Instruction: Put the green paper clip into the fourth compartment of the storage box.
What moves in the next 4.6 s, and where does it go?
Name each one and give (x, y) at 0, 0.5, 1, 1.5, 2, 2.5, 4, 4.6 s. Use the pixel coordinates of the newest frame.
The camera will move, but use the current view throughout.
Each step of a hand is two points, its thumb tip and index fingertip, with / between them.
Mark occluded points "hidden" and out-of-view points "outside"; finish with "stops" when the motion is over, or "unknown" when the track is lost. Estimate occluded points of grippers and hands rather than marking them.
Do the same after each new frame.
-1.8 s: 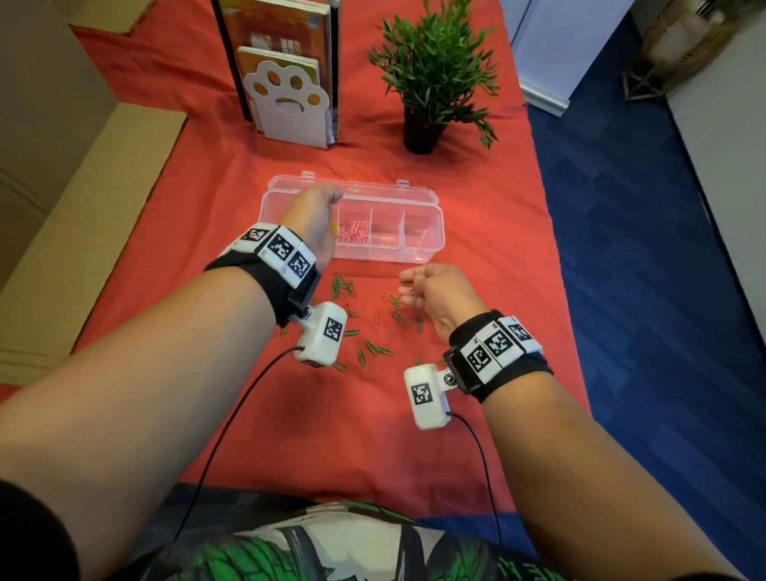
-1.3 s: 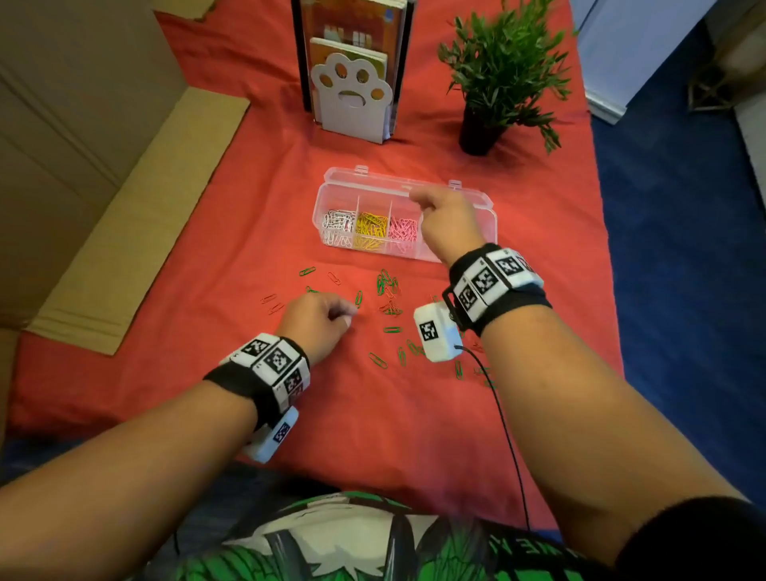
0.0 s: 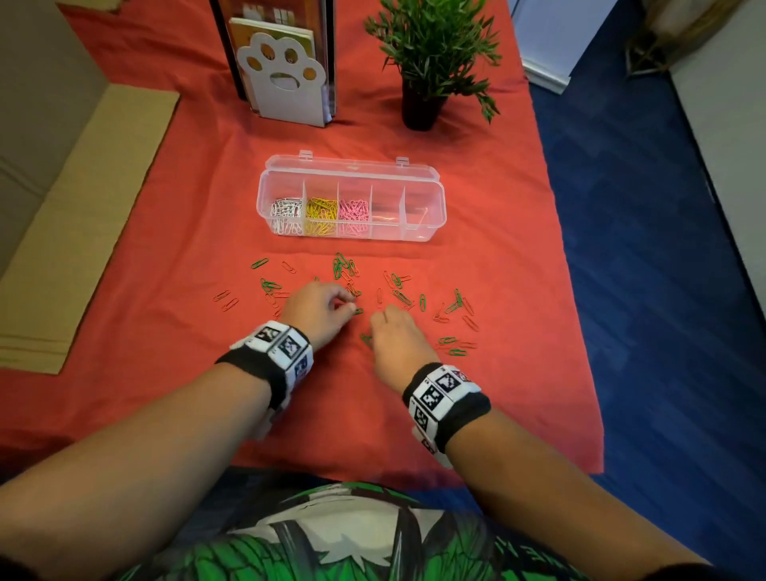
bunch of green paper clips: hidden hidden hidden (373, 314) (372, 302) (371, 292) (377, 311) (379, 319)
bunch of green paper clips: hidden (444, 305) (446, 293) (447, 282) (457, 301) hidden (465, 319) hidden
left hand: (355, 303)/(353, 303) (362, 304)/(361, 310) (382, 345)/(378, 337) (370, 298)/(380, 299) (402, 297)/(412, 289) (375, 278)/(383, 276) (386, 292)/(402, 292) (427, 340)/(416, 332)
right hand: (380, 339)/(375, 328) (442, 295)/(434, 290) (429, 305)/(428, 290) (450, 291)/(445, 275) (469, 299)/(463, 294) (453, 291)/(447, 289) (465, 301)/(451, 301) (451, 337)/(445, 327)

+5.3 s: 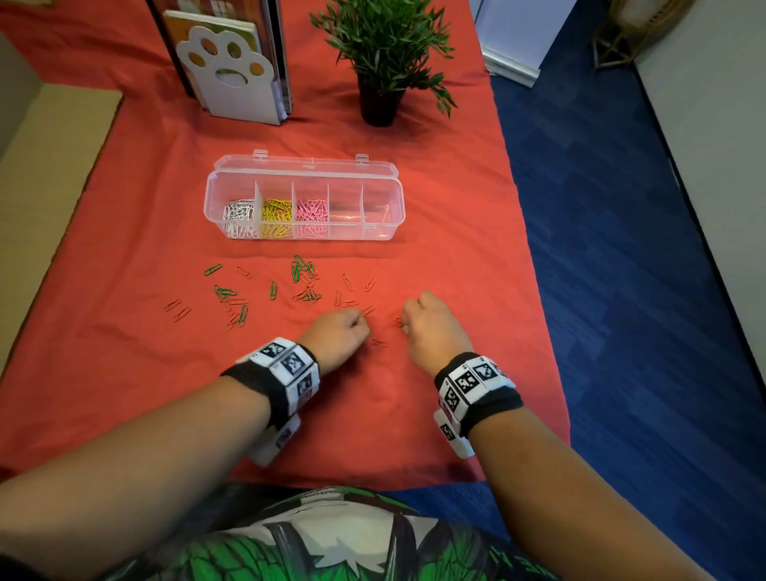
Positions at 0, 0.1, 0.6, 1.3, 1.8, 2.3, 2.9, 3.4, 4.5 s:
bunch of green paper clips: (338, 332) (338, 333) (325, 227) hidden hidden hidden hidden hidden hidden
left hand: (369, 331)/(363, 342) (357, 316)/(355, 328) (328, 202)/(342, 208) (216, 273)/(226, 256) (216, 293)/(227, 275) (249, 289)/(255, 288) (249, 261)/(246, 279) (277, 278)/(273, 285) (216, 263)/(214, 273)
right hand: (410, 329)/(407, 322) (410, 321)/(408, 317) (404, 245)/(390, 243) (329, 207)/(311, 203) (299, 266)/(293, 259) (337, 273)/(326, 264) (336, 291)/(328, 281) (348, 302)/(346, 287) (317, 281)/(322, 277)

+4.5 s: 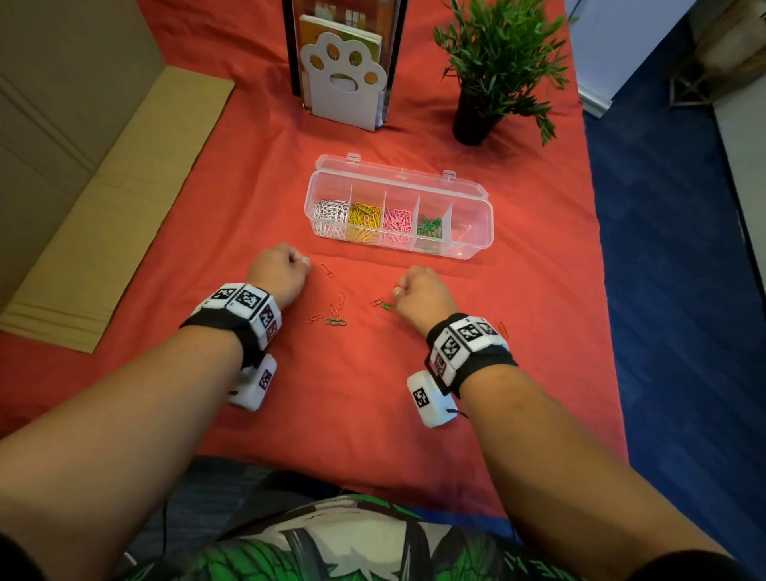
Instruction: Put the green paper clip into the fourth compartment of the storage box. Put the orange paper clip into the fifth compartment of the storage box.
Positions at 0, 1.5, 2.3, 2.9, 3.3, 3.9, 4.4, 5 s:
left hand: (307, 260)/(302, 269) (428, 201)/(439, 206) (271, 287)/(271, 261) (276, 294)/(274, 280) (263, 292)/(268, 288) (330, 298)/(327, 304) (322, 313)/(323, 309) (373, 282)/(370, 301)
right hand: (396, 291)/(400, 287) (492, 290)/(475, 282) (435, 223)/(418, 201) (380, 303)/(372, 294) (339, 290)/(323, 269) (407, 297)/(399, 290) (390, 319)/(387, 309) (445, 303)/(441, 303)

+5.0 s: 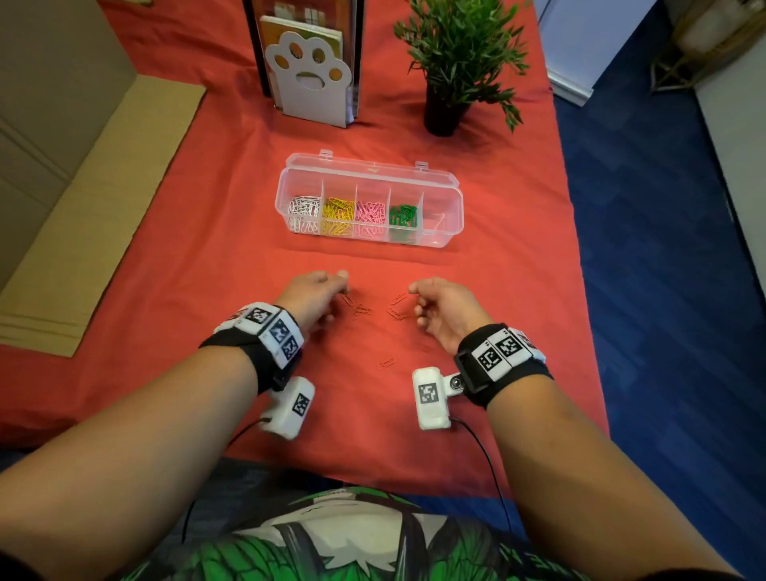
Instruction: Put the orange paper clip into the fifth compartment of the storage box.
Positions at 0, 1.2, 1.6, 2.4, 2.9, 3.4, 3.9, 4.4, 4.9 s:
bunch of orange paper clips: hidden hidden hidden hidden hidden (376, 330) (382, 313) (388, 296) (427, 209)
bunch of orange paper clips: hidden hidden hidden hidden hidden (484, 325) (484, 312) (484, 300) (484, 286)
left hand: (344, 271)/(342, 290) (339, 275)/(345, 286) (347, 297)/(339, 294) (401, 356)/(388, 345) (400, 357)/(386, 347) (392, 314)/(399, 321) (413, 318)/(404, 308) (405, 285)/(408, 286) (439, 191)/(443, 179)
right hand: (418, 289)/(413, 289) (405, 299)/(401, 293) (413, 288)/(407, 290) (451, 318)/(449, 310) (455, 319)/(454, 315) (483, 300)/(479, 301) (449, 326)/(461, 312) (466, 293)/(469, 292) (481, 278)/(482, 275)

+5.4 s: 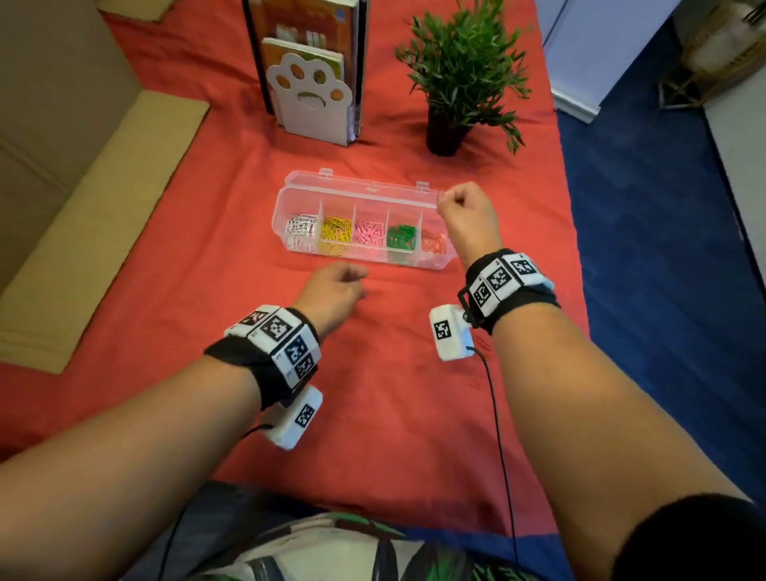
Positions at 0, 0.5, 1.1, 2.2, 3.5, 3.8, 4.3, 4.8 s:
left hand: (363, 287)/(371, 271) (394, 341)/(396, 337) (412, 350)/(414, 352) (407, 331)/(421, 328) (404, 317)/(420, 320) (410, 293)/(414, 295) (438, 324)/(436, 323) (443, 216)/(454, 212)
right hand: (446, 204)/(440, 206) (478, 253)/(459, 247) (484, 368)/(474, 356) (477, 395)/(470, 381) (461, 364)/(458, 363) (489, 327)/(483, 325) (490, 297)/(480, 293) (498, 288)/(483, 277)

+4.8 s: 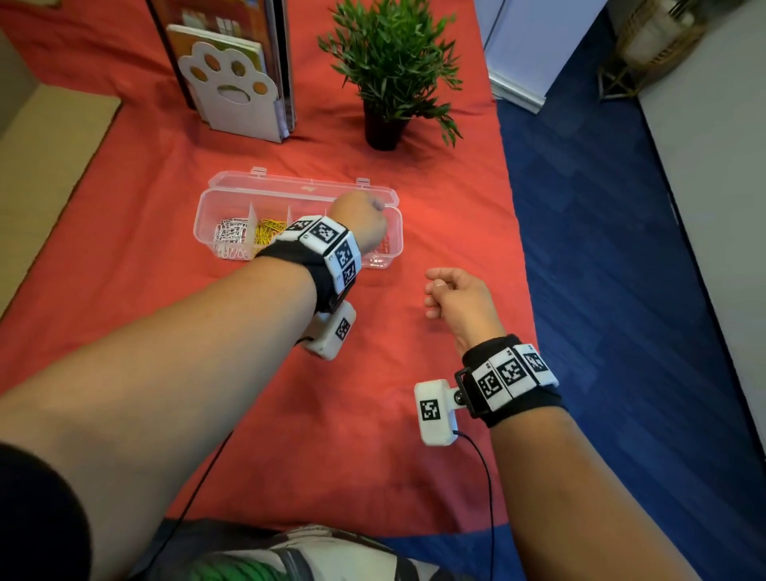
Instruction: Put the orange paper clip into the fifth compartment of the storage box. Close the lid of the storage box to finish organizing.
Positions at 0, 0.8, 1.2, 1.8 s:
left hand: (376, 214)/(389, 209) (205, 231)/(216, 207) (204, 226)/(219, 207) (216, 219)/(214, 213)
right hand: (439, 285)/(424, 274) (389, 222)/(392, 199) (413, 217)/(400, 190) (356, 260)/(362, 219)

